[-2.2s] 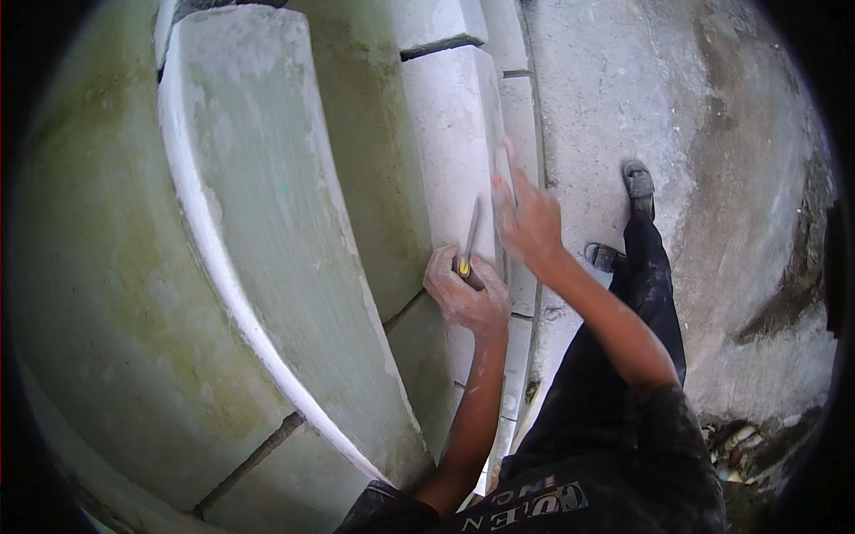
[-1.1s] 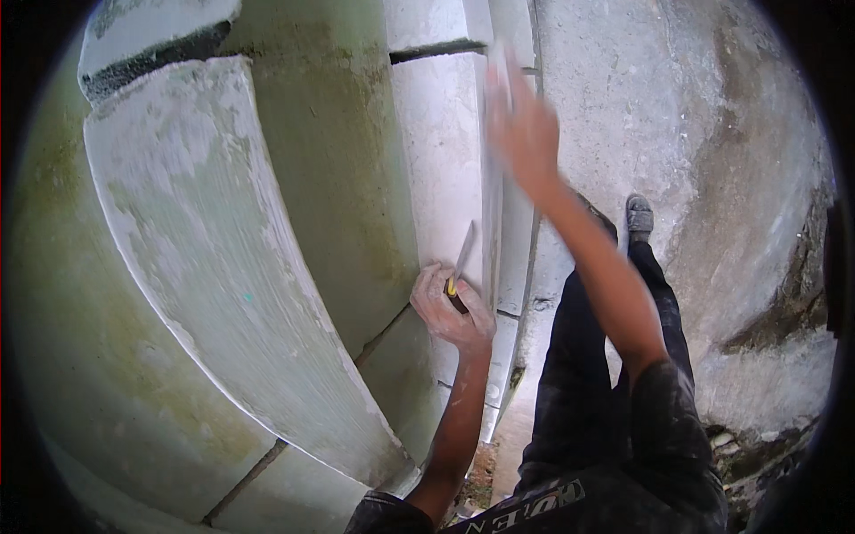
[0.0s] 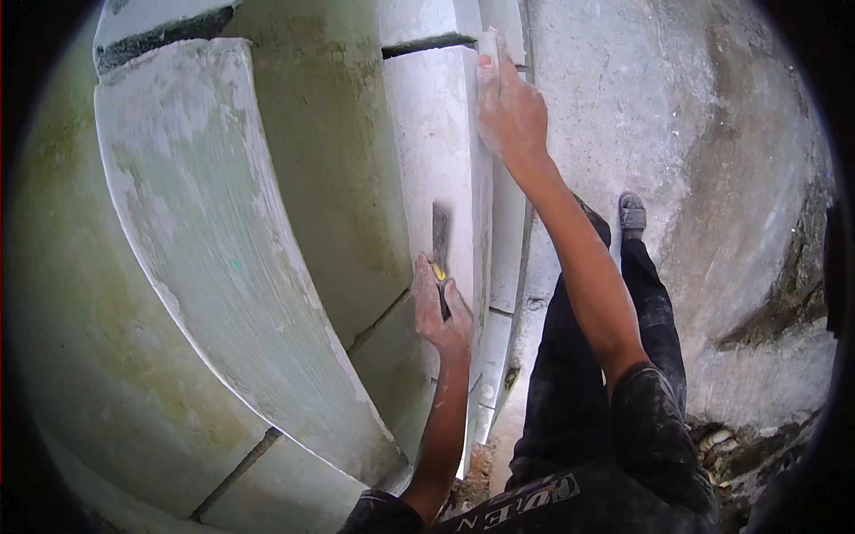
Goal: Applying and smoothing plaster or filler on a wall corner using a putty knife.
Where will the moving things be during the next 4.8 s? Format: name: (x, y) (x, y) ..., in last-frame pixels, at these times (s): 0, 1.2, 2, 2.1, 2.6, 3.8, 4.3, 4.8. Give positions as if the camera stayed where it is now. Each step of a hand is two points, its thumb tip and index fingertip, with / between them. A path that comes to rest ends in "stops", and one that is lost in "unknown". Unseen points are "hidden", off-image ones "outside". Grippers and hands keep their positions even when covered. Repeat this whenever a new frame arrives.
putty knife with black and yellow handle: (440, 264) hidden (431, 270) (436, 263) (436, 263) (432, 265) (419, 252) (414, 254)
folded whitish sandpaper: (490, 56) (473, 206) (482, 89) (496, 38) (491, 41) (480, 282) (480, 230) (476, 268)
right hand: (478, 84)/(498, 47) (467, 216)/(488, 170) (476, 109)/(500, 70) (478, 53)/(506, 26) (476, 74)/(494, 43) (477, 289)/(494, 250) (470, 245)/(487, 205) (468, 282)/(481, 246)

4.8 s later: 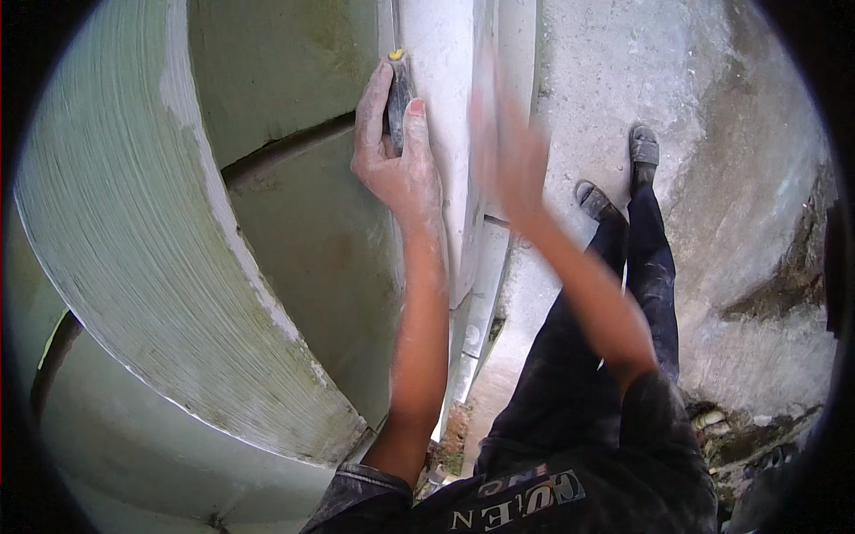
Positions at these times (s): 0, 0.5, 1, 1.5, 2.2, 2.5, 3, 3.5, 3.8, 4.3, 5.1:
putty knife with black and yellow handle: (397, 57) (402, 58) (406, 80) (403, 96) (403, 112) (403, 128) (400, 127) (389, 132) (394, 134) (401, 126) (397, 109)
folded whitish sandpaper: (486, 100) (498, 72) (505, 109) (507, 94) (472, 276) (488, 201) (487, 201) (480, 174) (455, 220) (457, 169) (480, 232)
left hand: (424, 97)/(393, 68) (426, 93)/(394, 60) (429, 96)/(400, 56) (429, 95)/(397, 55) (432, 97)/(398, 57) (418, 94)/(383, 55) (436, 93)/(405, 52) (422, 101)/(390, 59) (445, 102)/(414, 55) (435, 105)/(413, 60) (423, 97)/(415, 61)
right hand: (474, 116)/(495, 74) (482, 90)/(497, 55) (483, 154)/(501, 119) (493, 129)/(506, 100) (465, 266)/(482, 224) (463, 212)/(484, 165) (473, 215)/(492, 173) (461, 194)/(476, 162) (450, 228)/(466, 177) (452, 196)/(454, 145) (469, 238)/(488, 196)

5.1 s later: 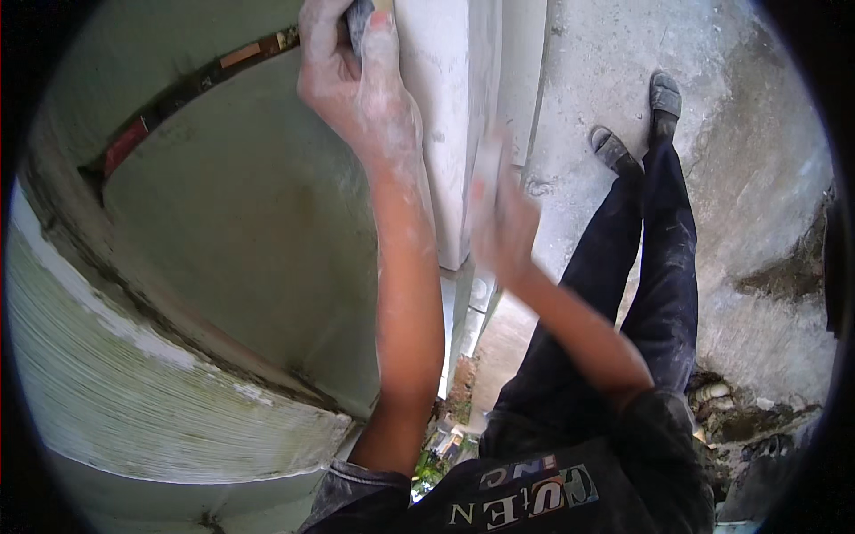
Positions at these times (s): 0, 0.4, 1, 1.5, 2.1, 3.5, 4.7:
putty knife with black and yellow handle: (363, 13) outside outside outside (374, 1) (371, 9) (388, 1)
folded whitish sandpaper: (488, 176) outside (512, 102) outside outside hidden hidden
left hand: outside (386, 13)/outside (385, 24)/outside (383, 41)/(380, 7) (381, 59)/(382, 30) (384, 64)/(377, 35) (392, 61)/(388, 26)
right hand: (475, 183)/(498, 132) outside (489, 110)/(520, 71) outside outside unknown

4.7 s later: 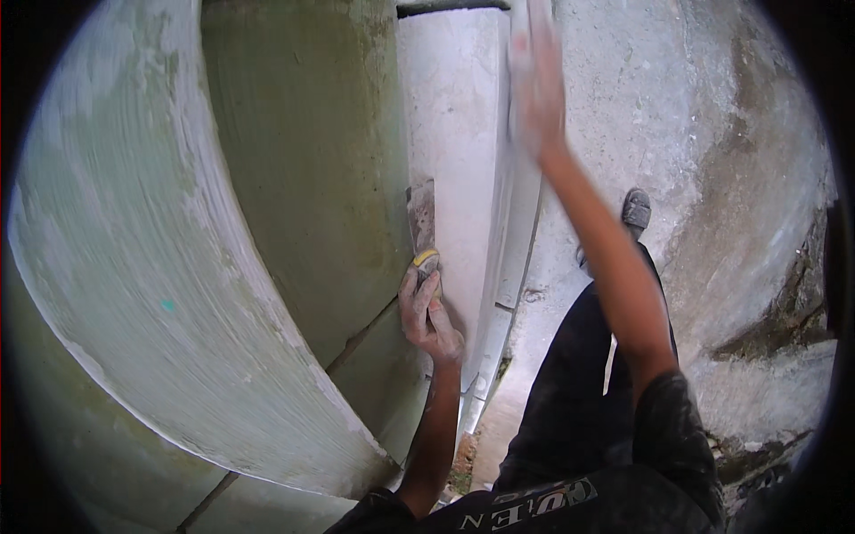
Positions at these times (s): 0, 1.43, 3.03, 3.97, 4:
putty knife with black and yellow handle: (425, 254) (418, 241) (420, 240) (409, 266) (415, 262)
folded whitish sandpaper: (522, 43) (485, 293) hidden (480, 163) (490, 99)
left hand: (429, 303)/(426, 275) (426, 291)/(413, 266) (427, 284)/(424, 264) (430, 331)/(418, 314) (433, 330)/(420, 313)
right hand: (510, 59)/(524, 22) (475, 294)/(490, 255) (504, 99)/(524, 54) (478, 199)/(489, 148) (483, 132)/(494, 79)

